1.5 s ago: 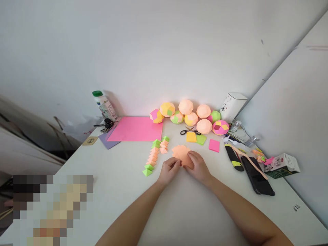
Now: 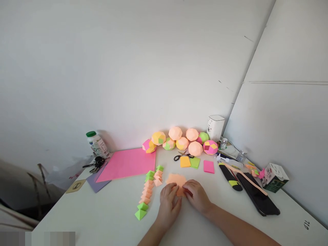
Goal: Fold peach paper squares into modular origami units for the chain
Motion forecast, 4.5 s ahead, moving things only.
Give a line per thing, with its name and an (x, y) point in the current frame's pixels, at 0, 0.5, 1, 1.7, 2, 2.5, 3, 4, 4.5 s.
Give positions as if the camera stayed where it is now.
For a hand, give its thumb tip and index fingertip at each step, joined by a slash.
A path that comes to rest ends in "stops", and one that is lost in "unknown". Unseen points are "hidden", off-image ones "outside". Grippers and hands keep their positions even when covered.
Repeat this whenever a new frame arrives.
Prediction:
right hand: (188, 190)/(182, 190) (187, 185)/(186, 176) (183, 196)/(182, 198) (182, 190)/(182, 189) (181, 190)/(181, 192) (181, 190)/(182, 194) (182, 190)/(182, 193) (181, 193)/(182, 197) (181, 193)/(182, 197)

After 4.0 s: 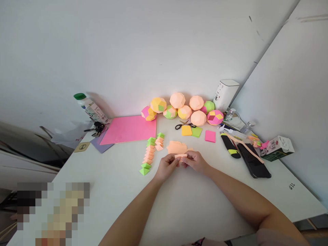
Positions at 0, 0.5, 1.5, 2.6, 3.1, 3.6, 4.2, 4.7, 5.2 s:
left hand: (179, 158)/(181, 157) (181, 160)/(177, 166) (181, 160)/(177, 166) (178, 159)/(177, 161) (177, 157)/(180, 159) (178, 159)/(179, 156) (176, 155)/(177, 160) (179, 157)/(181, 159) (181, 159)/(177, 164)

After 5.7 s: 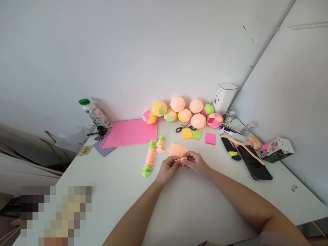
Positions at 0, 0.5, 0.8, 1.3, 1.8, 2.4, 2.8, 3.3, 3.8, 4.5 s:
left hand: (180, 160)/(181, 161) (182, 162)/(182, 161) (182, 161)/(183, 163) (182, 162)/(183, 167) (182, 162)/(180, 170) (182, 161)/(178, 169) (182, 161)/(180, 169) (183, 162)/(182, 171) (181, 161)/(179, 170) (177, 160)/(176, 164)
right hand: (183, 160)/(184, 158) (183, 159)/(183, 163) (183, 159)/(184, 164) (183, 159)/(185, 164) (183, 160)/(186, 165) (184, 159)/(185, 165) (182, 163)/(185, 165) (185, 164)/(188, 165) (183, 162)/(189, 165) (186, 157)/(189, 161)

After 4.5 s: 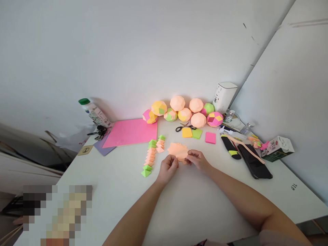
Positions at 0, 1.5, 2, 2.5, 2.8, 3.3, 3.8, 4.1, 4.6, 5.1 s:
left hand: (177, 159)/(177, 164) (182, 163)/(185, 161) (181, 164)/(187, 162) (175, 155)/(176, 164) (173, 154)/(174, 163) (173, 153)/(173, 162) (172, 152)/(173, 160) (172, 153)/(174, 160) (176, 155)/(179, 158) (180, 159)/(182, 157)
right hand: (186, 156)/(189, 161) (182, 163)/(185, 164) (183, 161)/(185, 165) (184, 158)/(187, 165) (183, 160)/(186, 162) (186, 161)/(181, 159) (181, 163)/(178, 158) (181, 163)/(178, 158) (182, 160)/(180, 163) (183, 159)/(181, 159)

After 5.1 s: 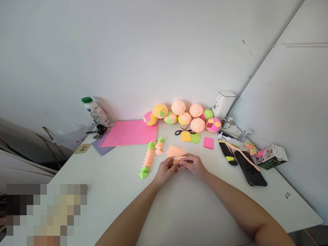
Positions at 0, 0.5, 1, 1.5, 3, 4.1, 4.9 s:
left hand: (178, 163)/(179, 161) (178, 162)/(178, 165) (178, 162)/(176, 166) (177, 161)/(179, 164) (179, 164)/(177, 168) (176, 161)/(178, 158) (176, 161)/(175, 158)
right hand: (181, 162)/(179, 162) (181, 162)/(181, 162) (181, 161)/(182, 159) (180, 161)/(179, 164) (181, 162)/(179, 164) (183, 163)/(181, 160) (181, 164)/(186, 169)

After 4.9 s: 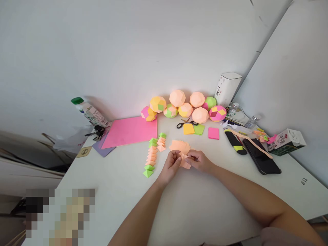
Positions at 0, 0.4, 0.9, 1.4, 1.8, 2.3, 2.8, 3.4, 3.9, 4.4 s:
left hand: (181, 157)/(180, 153) (181, 159)/(184, 154) (183, 160)/(185, 153) (183, 160)/(187, 158) (184, 159)/(185, 163) (184, 160)/(185, 165) (183, 159)/(181, 165) (184, 160)/(182, 155) stops
right hand: (186, 159)/(192, 163) (186, 159)/(188, 162) (186, 159)/(186, 162) (186, 158)/(185, 154) (187, 158)/(185, 157) (187, 157)/(186, 159) (188, 155)/(188, 158) (186, 158)/(183, 158) stops

